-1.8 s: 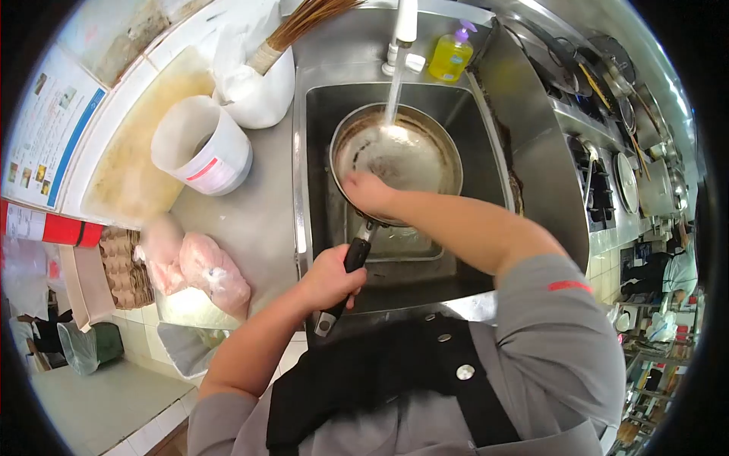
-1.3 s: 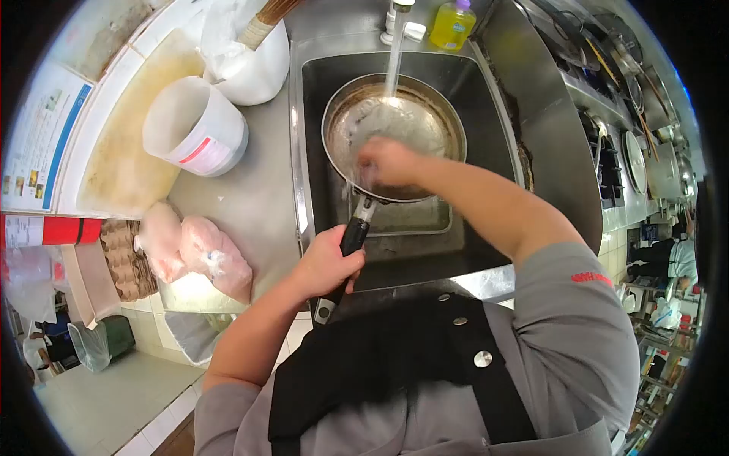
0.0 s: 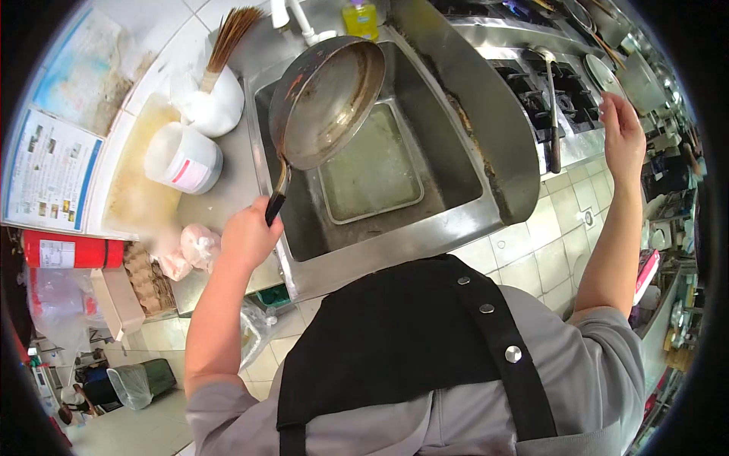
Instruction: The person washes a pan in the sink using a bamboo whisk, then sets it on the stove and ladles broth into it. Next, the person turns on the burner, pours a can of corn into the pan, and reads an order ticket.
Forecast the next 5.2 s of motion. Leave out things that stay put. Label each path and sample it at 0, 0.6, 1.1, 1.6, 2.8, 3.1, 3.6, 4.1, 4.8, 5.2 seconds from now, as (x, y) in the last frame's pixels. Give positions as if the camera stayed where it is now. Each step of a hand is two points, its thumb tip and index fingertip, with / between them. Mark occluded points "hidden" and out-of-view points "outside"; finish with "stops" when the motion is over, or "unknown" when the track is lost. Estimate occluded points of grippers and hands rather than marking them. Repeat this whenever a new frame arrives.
steel frying pan with black handle: (328, 103) (335, 82) outside hidden (655, 74) (650, 61) hidden hidden hidden hidden
long steel ladle with dark handle: (552, 105) (560, 100) (635, 182) (631, 266) hidden hidden hidden hidden hidden hidden
left hand: (275, 219)/(265, 210) (356, 223)/(347, 236) (334, 95)/(317, 105) (664, 105)/(657, 110) (657, 108)/(656, 108) (659, 100)/(659, 99) (657, 84)/(656, 84) (652, 69)/(651, 69) (648, 60)/(649, 61) (646, 55)/(647, 55)
right hand: (605, 102)/(601, 94) (555, 145)/(563, 143) (606, 223)/(604, 230) (607, 296)/(606, 299) unknown

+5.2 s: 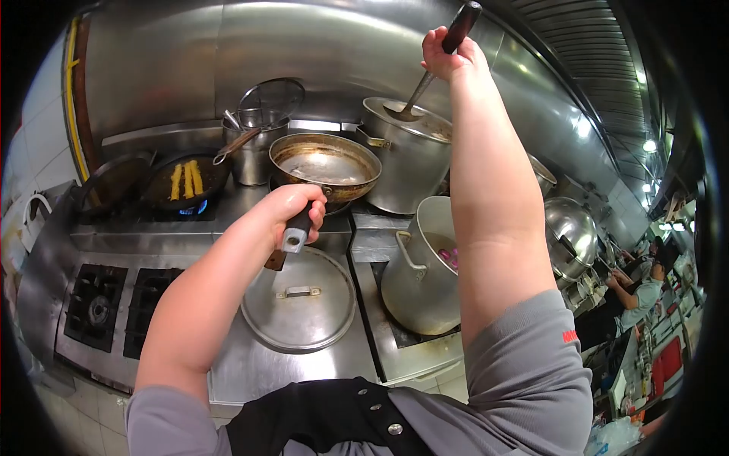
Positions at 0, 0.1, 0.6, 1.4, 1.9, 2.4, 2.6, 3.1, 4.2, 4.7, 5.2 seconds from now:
steel frying pan with black handle: (326, 165) (325, 166) (327, 160) (329, 157) (329, 158) (329, 167) (328, 167) (330, 158) hidden (333, 168) (302, 188)
long steel ladle with dark handle: (426, 80) (424, 74) (396, 86) (426, 105) (427, 114) (429, 102) (429, 89) (402, 92) (429, 118) (438, 97) (428, 114)
left hand: (324, 199)/(318, 200) (326, 194)/(319, 194) (330, 180)/(321, 178) (321, 184)/(316, 184) (320, 187)/(313, 187) (324, 186)/(315, 185) (323, 183)/(315, 182) (326, 172)/(320, 170) unknown
right hand: (449, 33)/(436, 52) (447, 23)/(429, 51) (430, 26)/(419, 32) (427, 94)/(427, 105) (434, 93)/(430, 97) (465, 53)/(463, 55) (460, 37)/(460, 40) (444, 45)/(438, 57) (448, 94)/(444, 99) (487, 61)/(478, 62) (469, 104)/(432, 113)

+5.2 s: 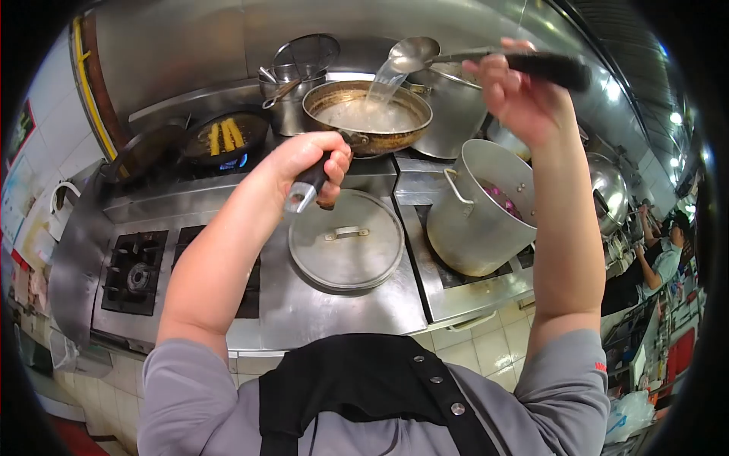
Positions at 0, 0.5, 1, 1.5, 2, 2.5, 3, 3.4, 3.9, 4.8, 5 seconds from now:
steel frying pan with black handle: (367, 115) (335, 156) (218, 258) (138, 297) (121, 274) (121, 259) (115, 265) (118, 265) (121, 268) (120, 260) (120, 260)
long steel ladle with dark handle: (473, 55) (444, 164) (436, 253) (287, 305) (277, 273) stops
mesh strainer with wooden handle: (305, 57) (305, 57) (305, 57) (305, 57) (305, 57) (305, 57) (304, 62) (223, 26) (132, 204) (126, 207) (134, 229)
left hand: (346, 149)/(339, 150) (257, 267)/(252, 276) (199, 417)/(200, 420) (136, 390)/(136, 397) (105, 339)/(107, 342) (108, 320)/(109, 322) (105, 332)/(106, 338) (102, 330)/(104, 336) (96, 339)/(104, 343) (106, 358)/(114, 362) (109, 361)/(117, 365)
right hand: (512, 45)/(480, 52) (519, 317)/(486, 240) (471, 393)/(475, 334) (317, 371)/(312, 339) (307, 309)/(310, 290) (234, 104)/(241, 96) (299, 79)/(295, 85) (233, 141)/(242, 134) (139, 212)/(135, 193) (131, 209)/(127, 194) (129, 222)/(128, 208)

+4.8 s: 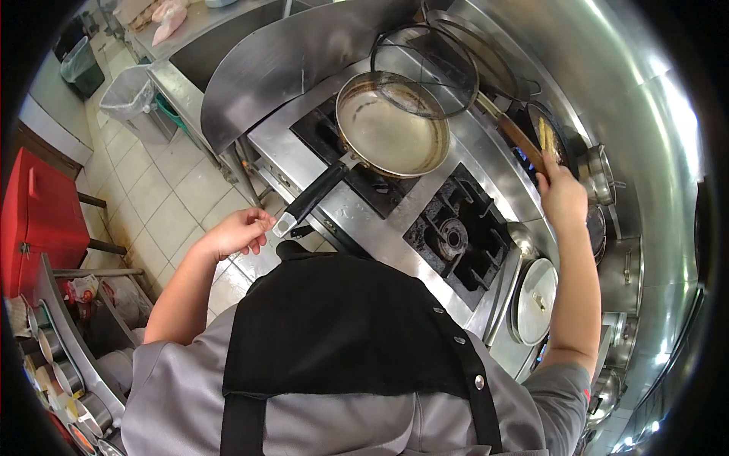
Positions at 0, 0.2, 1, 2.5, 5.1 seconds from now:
mesh strainer with wooden handle: (424, 72) (414, 101) (439, 108) hidden (610, 158)
left hand: (273, 220)/(271, 225) (273, 224)/(271, 228) (286, 247)/(278, 253) (154, 352)/(142, 344) unknown
right hand: (542, 180)/(546, 156) (537, 193)/(539, 172) (584, 241)/(582, 226) (643, 182)/(648, 162) unknown

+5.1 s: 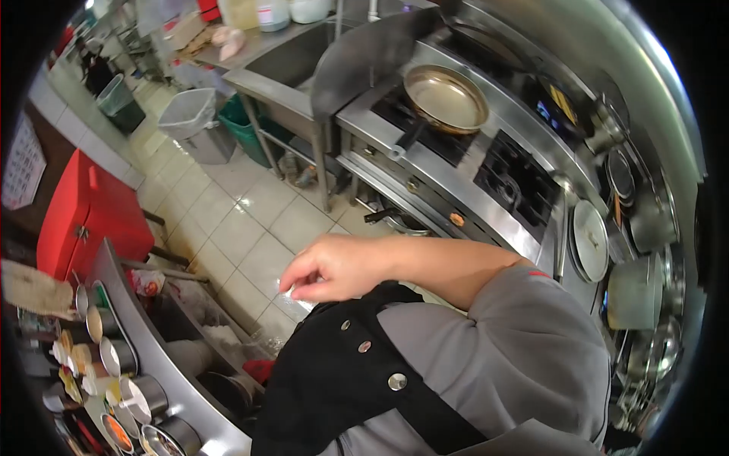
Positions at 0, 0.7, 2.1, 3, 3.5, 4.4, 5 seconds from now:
long black gas lighter: hidden (488, 190) (464, 155) hidden hidden (481, 171) (494, 233)
stove burner knob: (369, 150) (369, 150) (381, 175) (390, 178) stops

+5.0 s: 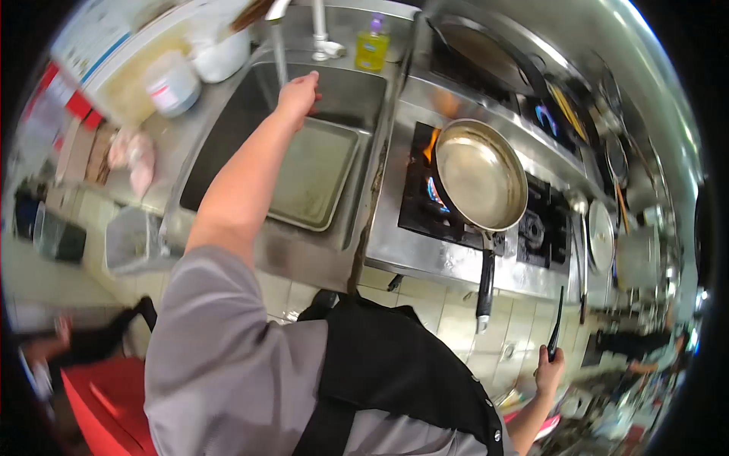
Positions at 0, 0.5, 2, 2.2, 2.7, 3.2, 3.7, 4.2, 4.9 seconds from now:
long black gas lighter: (555, 335) (511, 434) hidden hidden hidden hidden hidden hidden hidden
left hand: (311, 74)/(310, 82) (325, 45)/(334, 46) (652, 366)/(669, 325) (631, 405)/(645, 371) (540, 427)/(541, 418) (384, 335)/(376, 329) (441, 337)/(435, 331) (495, 369)/(491, 363) (503, 374)/(501, 366)
right hand: (544, 348)/(546, 356) (497, 443)/(498, 450) unknown

